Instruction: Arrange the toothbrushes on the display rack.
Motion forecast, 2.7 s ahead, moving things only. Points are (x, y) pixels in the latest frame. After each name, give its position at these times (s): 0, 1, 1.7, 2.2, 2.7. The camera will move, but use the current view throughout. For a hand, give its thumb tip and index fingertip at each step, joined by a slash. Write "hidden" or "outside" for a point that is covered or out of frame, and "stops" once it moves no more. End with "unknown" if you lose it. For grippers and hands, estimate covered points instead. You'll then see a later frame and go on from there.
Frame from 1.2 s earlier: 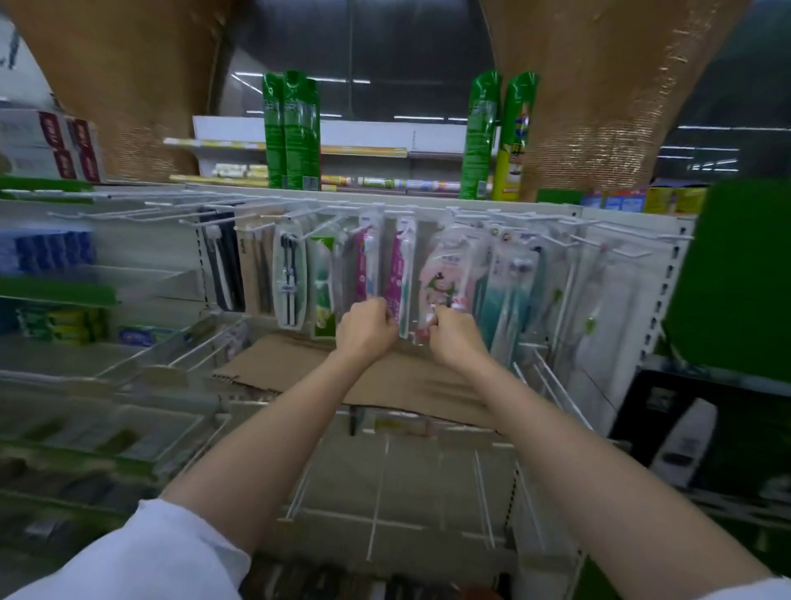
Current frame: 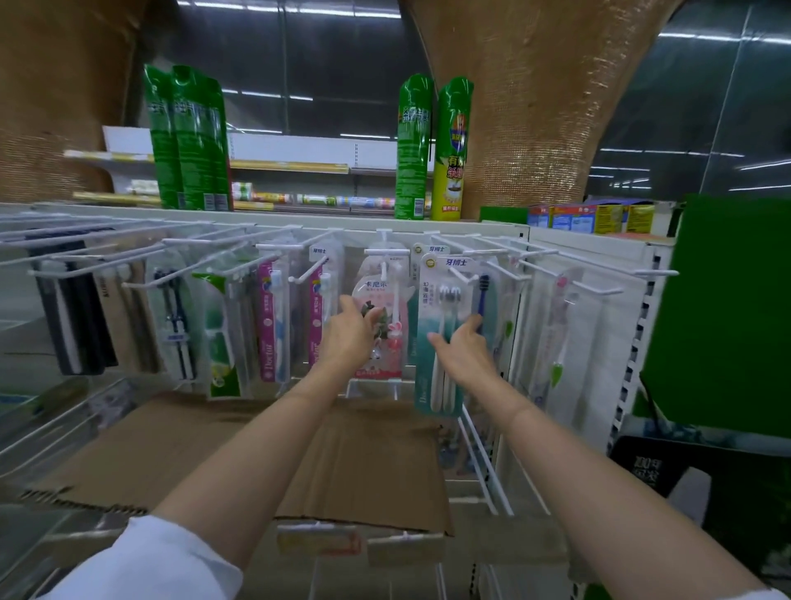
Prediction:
teal and white twin toothbrush pack: (442, 332) (440, 323) (441, 310) stops
pale pink toothbrush in clear pack: (555, 334) (555, 334) (555, 334) (549, 327) (526, 321)
left hand: (376, 307)/(359, 314) (379, 314)/(357, 309) (463, 401)/(438, 381) (479, 333)/(468, 340) (481, 320)/(455, 303)
right hand: (434, 332)/(475, 313) (425, 332)/(466, 322) (534, 394)/(566, 372) (531, 342)/(559, 326) (508, 321)/(539, 316)

